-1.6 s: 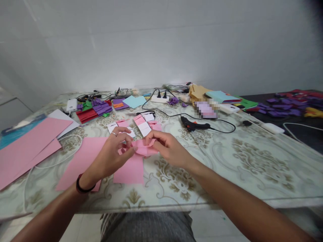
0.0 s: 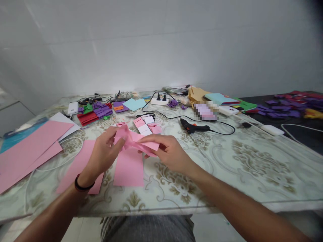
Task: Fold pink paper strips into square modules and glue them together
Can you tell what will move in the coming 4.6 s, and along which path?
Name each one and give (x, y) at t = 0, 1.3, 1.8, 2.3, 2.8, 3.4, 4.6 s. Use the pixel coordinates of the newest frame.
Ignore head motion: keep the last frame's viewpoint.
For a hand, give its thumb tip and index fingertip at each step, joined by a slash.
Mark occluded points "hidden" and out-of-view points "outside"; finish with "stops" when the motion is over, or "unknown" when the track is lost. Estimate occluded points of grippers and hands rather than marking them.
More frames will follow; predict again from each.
folded pink paper piece: (137, 142) (140, 139) (140, 137) (138, 132) (131, 146) (130, 143) (140, 136)
left hand: (124, 136)/(126, 135) (133, 146)/(130, 143) (128, 144)/(124, 149) (127, 139)/(120, 126) (135, 144)/(133, 160) (134, 144)/(136, 158) (135, 150)/(126, 135)
right hand: (154, 149)/(137, 144) (147, 141)/(148, 140) (149, 139)/(149, 138) (150, 138)/(153, 135) (145, 152)/(136, 156) (138, 159)/(134, 156) (143, 150)/(142, 149)

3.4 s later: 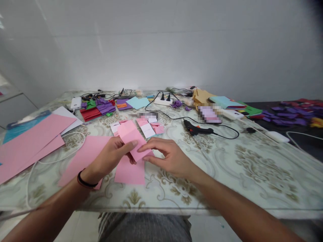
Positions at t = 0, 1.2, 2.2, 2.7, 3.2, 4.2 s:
folded pink paper piece: (134, 141) (145, 134) (140, 133) (139, 138) (138, 140) (141, 134)
left hand: (138, 142)/(139, 155) (140, 148)/(131, 132) (141, 149)/(141, 150) (140, 148)/(137, 150) (139, 147)/(130, 139) (141, 143)/(137, 154)
right hand: (142, 157)/(137, 153) (147, 148)/(146, 147) (145, 148)/(149, 150) (146, 145)/(152, 149) (144, 144)/(147, 144) (145, 145)/(150, 149)

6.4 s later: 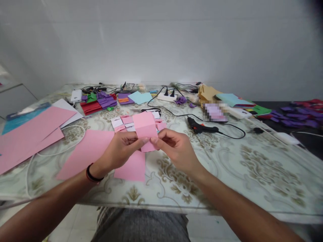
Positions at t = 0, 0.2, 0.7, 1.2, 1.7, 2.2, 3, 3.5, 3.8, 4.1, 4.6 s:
folded pink paper piece: (145, 130) (144, 131) (144, 131) (146, 151) (147, 149) (146, 159) (144, 155) (142, 156) (138, 147) (148, 155) (147, 158)
left hand: (149, 140)/(146, 148) (150, 143)/(152, 149) (147, 142)/(147, 150) (141, 137)/(145, 132) (144, 138)/(141, 125) (149, 149)/(143, 156) (146, 142)/(137, 153) (144, 147)/(146, 147) (141, 138)/(138, 140) (145, 145)/(143, 146) (145, 149)/(147, 150)
right hand: (151, 138)/(156, 146) (150, 139)/(155, 147) (148, 140)/(153, 147) (160, 134)/(154, 132) (150, 137)/(155, 139) (149, 149)/(150, 148) (153, 144)/(155, 143) (152, 150)/(151, 149) (156, 144)/(157, 143) (151, 146)/(153, 148) (151, 151)/(148, 151)

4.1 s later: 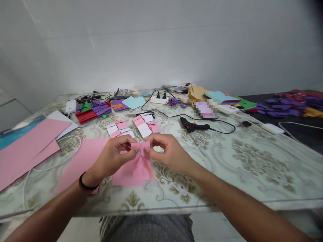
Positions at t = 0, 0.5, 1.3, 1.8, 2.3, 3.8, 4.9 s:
folded pink paper piece: (142, 159) (142, 162) (140, 153) (143, 142) (140, 142) (137, 140) (138, 148)
left hand: (139, 150)/(137, 151) (140, 154)/(141, 154) (141, 149)/(139, 153) (130, 150)/(145, 142) (140, 141)/(134, 131) (135, 137)/(133, 140) (141, 146)/(136, 156)
right hand: (145, 150)/(147, 152) (146, 155)/(143, 155) (143, 146)/(144, 147) (147, 133)/(149, 144) (140, 145)/(147, 147) (142, 143)/(147, 143) (141, 150)/(144, 152)

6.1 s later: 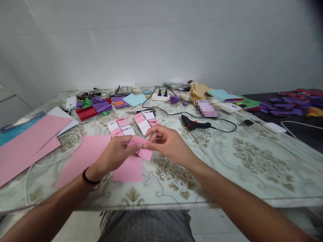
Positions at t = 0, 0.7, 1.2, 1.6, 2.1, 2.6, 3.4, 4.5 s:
folded pink paper piece: (141, 147) (142, 148) (140, 141) (140, 150) (138, 143) (138, 142) (139, 146) (142, 138)
left hand: (144, 145)/(145, 148) (146, 154)/(144, 151) (146, 145)/(140, 142) (143, 144)/(141, 148) (142, 140)/(138, 142) (138, 137)/(136, 141) (141, 143)/(140, 147) (134, 132)/(142, 136)
right hand: (140, 146)/(146, 138) (142, 141)/(145, 146) (142, 139)/(145, 143) (140, 146)/(147, 152) (139, 146)/(153, 149) (140, 144)/(150, 151) (140, 144)/(143, 148) (144, 143)/(145, 147)

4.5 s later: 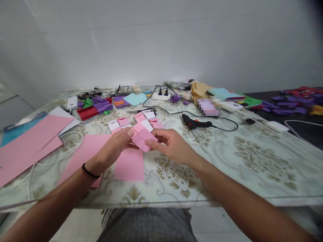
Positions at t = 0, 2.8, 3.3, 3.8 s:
folded pink paper piece: (143, 137) (146, 138) (146, 136) (132, 147)
right hand: (145, 142)/(146, 146) (149, 133)/(154, 141) (147, 132)/(149, 136) (140, 149)/(130, 141)

